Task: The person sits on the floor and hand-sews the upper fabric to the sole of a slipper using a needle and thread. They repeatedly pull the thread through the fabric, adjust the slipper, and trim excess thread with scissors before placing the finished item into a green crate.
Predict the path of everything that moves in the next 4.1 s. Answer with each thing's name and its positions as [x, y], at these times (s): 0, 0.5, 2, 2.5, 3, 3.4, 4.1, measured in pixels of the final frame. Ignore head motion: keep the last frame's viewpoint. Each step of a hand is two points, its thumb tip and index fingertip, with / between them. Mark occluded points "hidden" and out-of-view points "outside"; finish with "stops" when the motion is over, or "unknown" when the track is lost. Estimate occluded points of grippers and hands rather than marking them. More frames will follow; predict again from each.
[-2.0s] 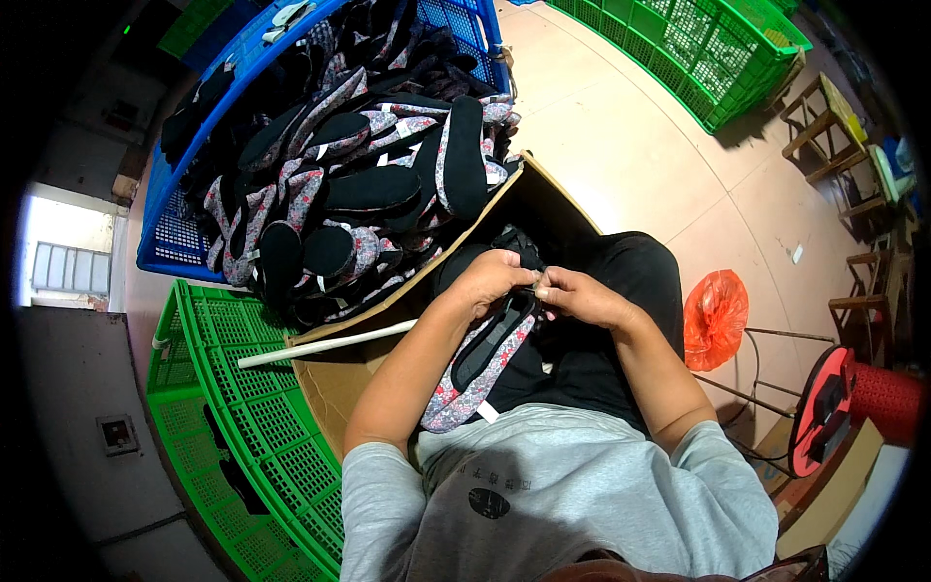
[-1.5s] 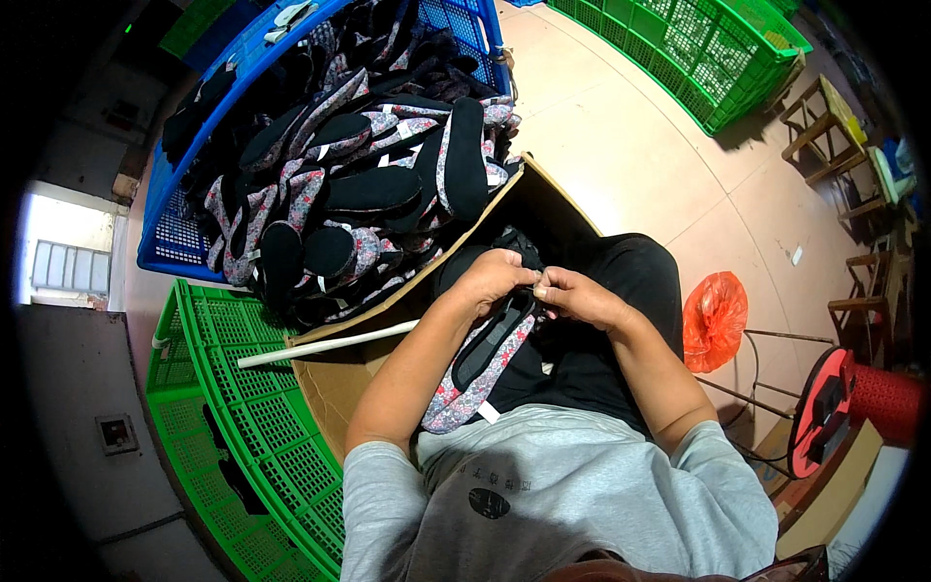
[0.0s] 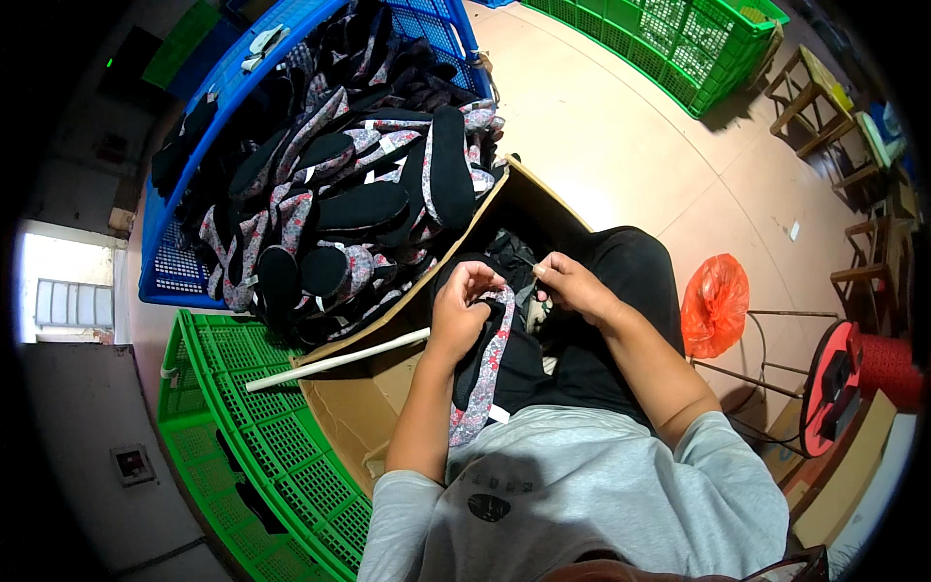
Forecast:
small black thread scissors: [535, 274] [515, 290] [504, 300] [521, 284] [539, 274] [545, 253] [517, 285]
left hand: [486, 309]/[492, 276] [484, 306]/[483, 295] [481, 302]/[479, 293] [495, 303]/[479, 273] [501, 307]/[488, 269] [493, 301]/[468, 263] [485, 306]/[473, 285]
right hand: [536, 268]/[540, 278] [517, 290]/[514, 294] [509, 303]/[513, 304] [509, 294]/[517, 261] [517, 289]/[525, 249] [520, 281]/[525, 253] [507, 308]/[509, 273]

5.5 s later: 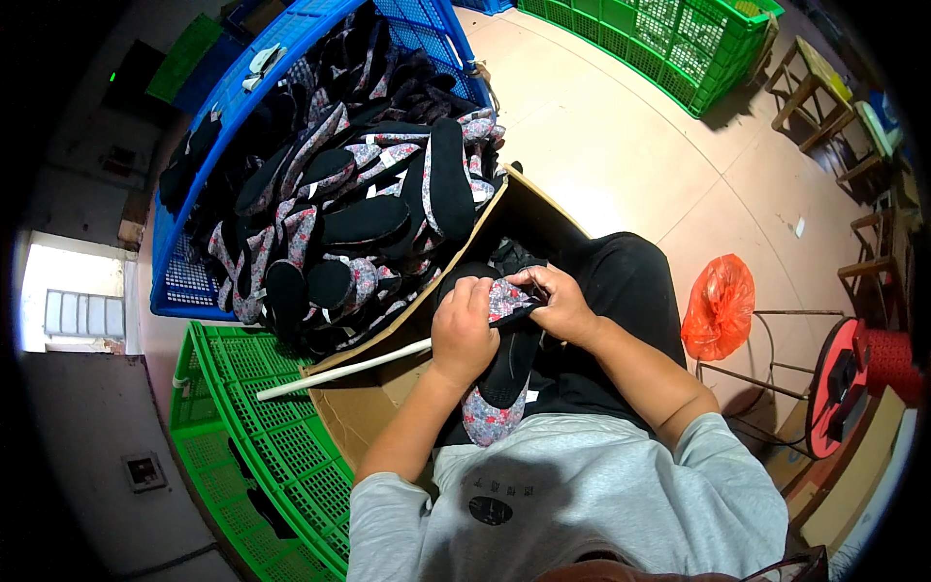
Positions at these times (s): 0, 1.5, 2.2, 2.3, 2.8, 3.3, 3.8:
floral fabric slipper with black sole: [502, 359] [502, 376] [500, 364] [478, 360] [479, 356] [484, 355] [490, 354]
small black thread scissors: [537, 292] [512, 308] [527, 290] [529, 287] [514, 305] [510, 317] [510, 314]
left hand: [483, 313]/[488, 281] [490, 348]/[503, 337] [504, 344]/[496, 302] [490, 337]/[477, 297] [478, 318]/[465, 304] [476, 317]/[460, 303] [469, 311]/[459, 311]
right hand: [529, 307]/[511, 281] [502, 333]/[500, 331] [501, 306]/[496, 301] [503, 299]/[504, 298] [492, 329]/[493, 318] [495, 343]/[501, 330] [502, 331]/[510, 318]

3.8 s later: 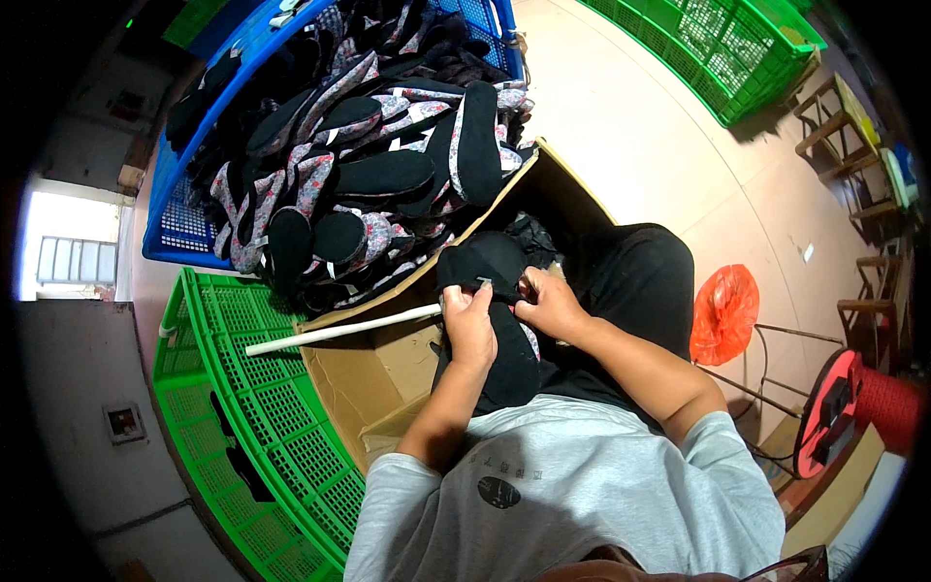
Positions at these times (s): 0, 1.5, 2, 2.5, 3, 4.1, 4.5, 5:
small black thread scissors: [528, 290] [528, 285] [533, 272] [513, 284] [511, 285] [526, 282] [525, 281] [535, 261]
left hand: [488, 281]/[477, 280] [504, 286]/[500, 282] [486, 274]/[483, 271] [492, 270]/[487, 268] [498, 269]/[492, 269] [499, 212]/[500, 207] [438, 241]/[451, 241] [476, 234]/[484, 238]
right hand: [518, 306]/[528, 293] [518, 301]/[526, 290] [525, 281]/[531, 270] [519, 296]/[522, 282] [517, 294]/[522, 282] [506, 308]/[515, 283] [508, 296]/[516, 277] [527, 271]/[522, 264]

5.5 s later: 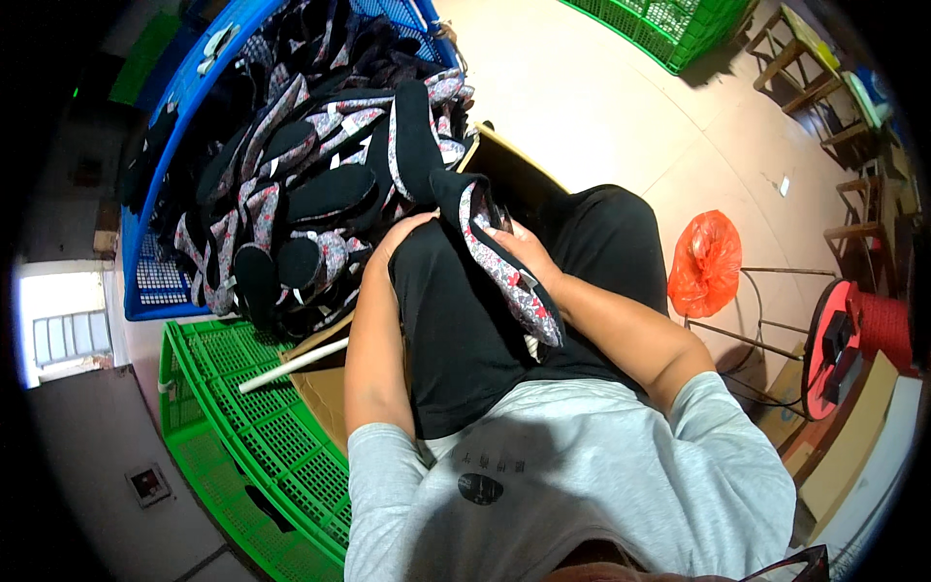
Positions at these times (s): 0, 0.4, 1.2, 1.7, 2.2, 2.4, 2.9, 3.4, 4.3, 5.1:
floral fabric slipper with black sole: [499, 259] [507, 250] [506, 249] [490, 256] [472, 278] [446, 284] [417, 282] [425, 280] [419, 278] [405, 285]
small black thread scissors: [503, 221] hidden hidden [514, 218] [497, 223] [503, 235] [501, 268] [496, 269] [491, 278] [497, 258]
left hand: [429, 214]/[443, 219] [434, 218]/[445, 223] [435, 213]/[445, 219] [428, 245]/[432, 235] [454, 280]/[458, 258] [411, 277]/[444, 252] [383, 287]/[402, 260] [393, 285]/[409, 255] [409, 282]/[399, 267] [378, 289]/[380, 264]
right hand: [488, 229]/[479, 229] [492, 226]/[482, 223] [495, 226]/[488, 227] [500, 226]/[496, 229] [488, 239]/[485, 240] [488, 243]/[480, 242] [478, 290]/[478, 286] [479, 274]/[485, 278] [479, 290]/[478, 282] [481, 263]/[484, 263]

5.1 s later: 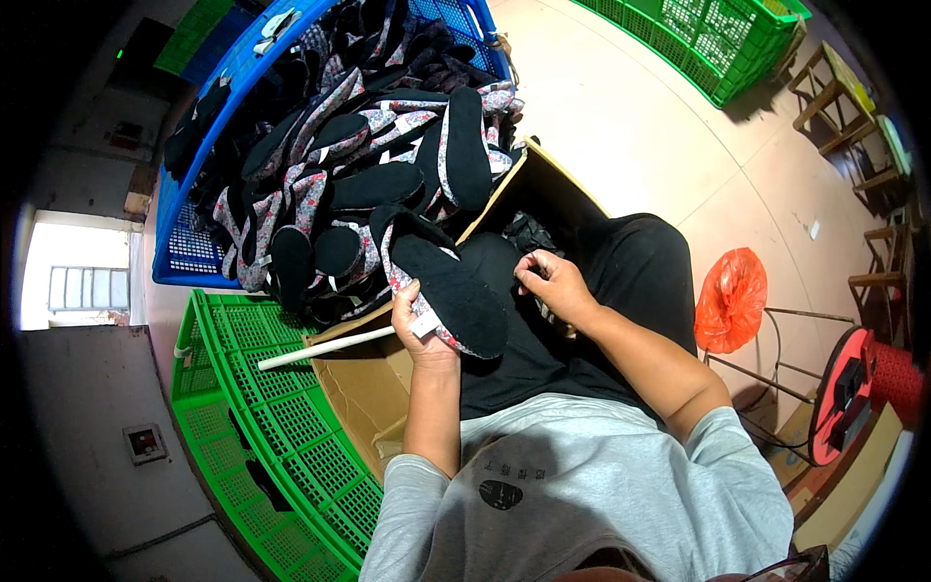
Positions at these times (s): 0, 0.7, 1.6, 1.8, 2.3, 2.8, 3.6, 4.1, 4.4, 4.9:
small black thread scissors: [534, 271] [504, 294] [507, 290] [513, 286] [503, 291] [514, 286] [507, 288] [502, 289] [502, 291] [540, 249]
left hand: [416, 286]/[420, 262] [410, 286]/[409, 264] [416, 286]/[411, 263] [416, 287]/[409, 262] [411, 288]/[407, 263] [416, 288]/[408, 263] [407, 287]/[422, 261] [414, 288]/[418, 261] [420, 289]/[415, 262] [400, 292]/[400, 264]
right hand: [518, 274]/[520, 274] [505, 303]/[501, 288] [507, 297]/[501, 293] [509, 292]/[504, 288] [508, 300]/[503, 291] [510, 293]/[507, 291] unknown

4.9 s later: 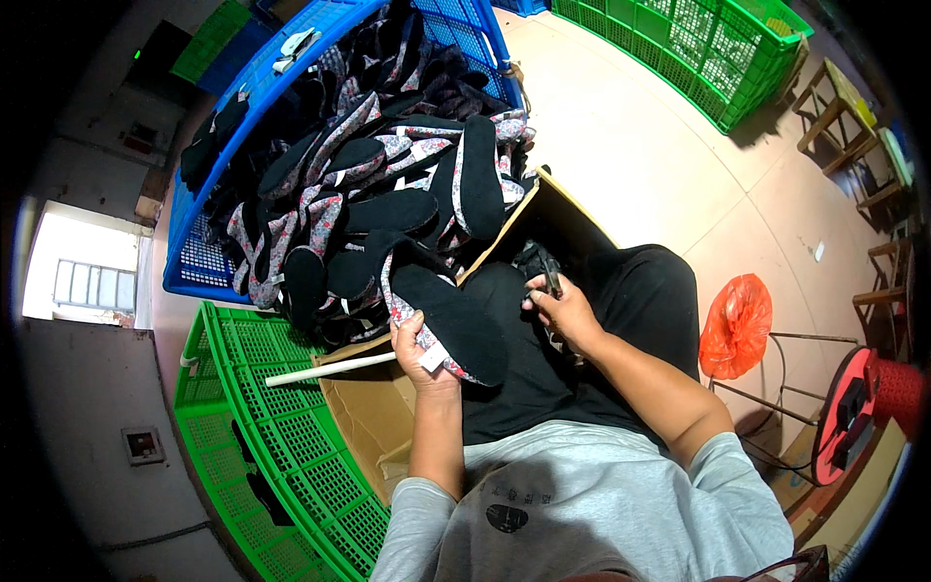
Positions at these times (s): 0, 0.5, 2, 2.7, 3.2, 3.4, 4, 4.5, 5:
floral fabric slipper with black sole: [438, 310] [406, 321] [582, 326] [519, 373] [504, 346] [506, 336] [512, 337] [515, 341] [502, 350]
small black thread scissors: [551, 279] [557, 267] hidden hidden hidden [519, 292] [531, 291] [534, 294] [527, 330]
left hand: [414, 317]/[414, 290] [394, 325]/[388, 302] [557, 309]/[574, 313] [496, 357]/[493, 364] [487, 330]/[479, 336] [486, 327]/[478, 328] [517, 357]/[504, 350] [519, 362]/[506, 365] [479, 365]/[472, 363]
right hand: [531, 298]/[528, 290] [541, 284]/[533, 269] [594, 337]/[611, 328] [516, 381]/[531, 365] [496, 334]/[503, 315] [494, 317]/[504, 318] [506, 312]/[515, 313] [510, 314]/[517, 311] [513, 335]/[522, 335]

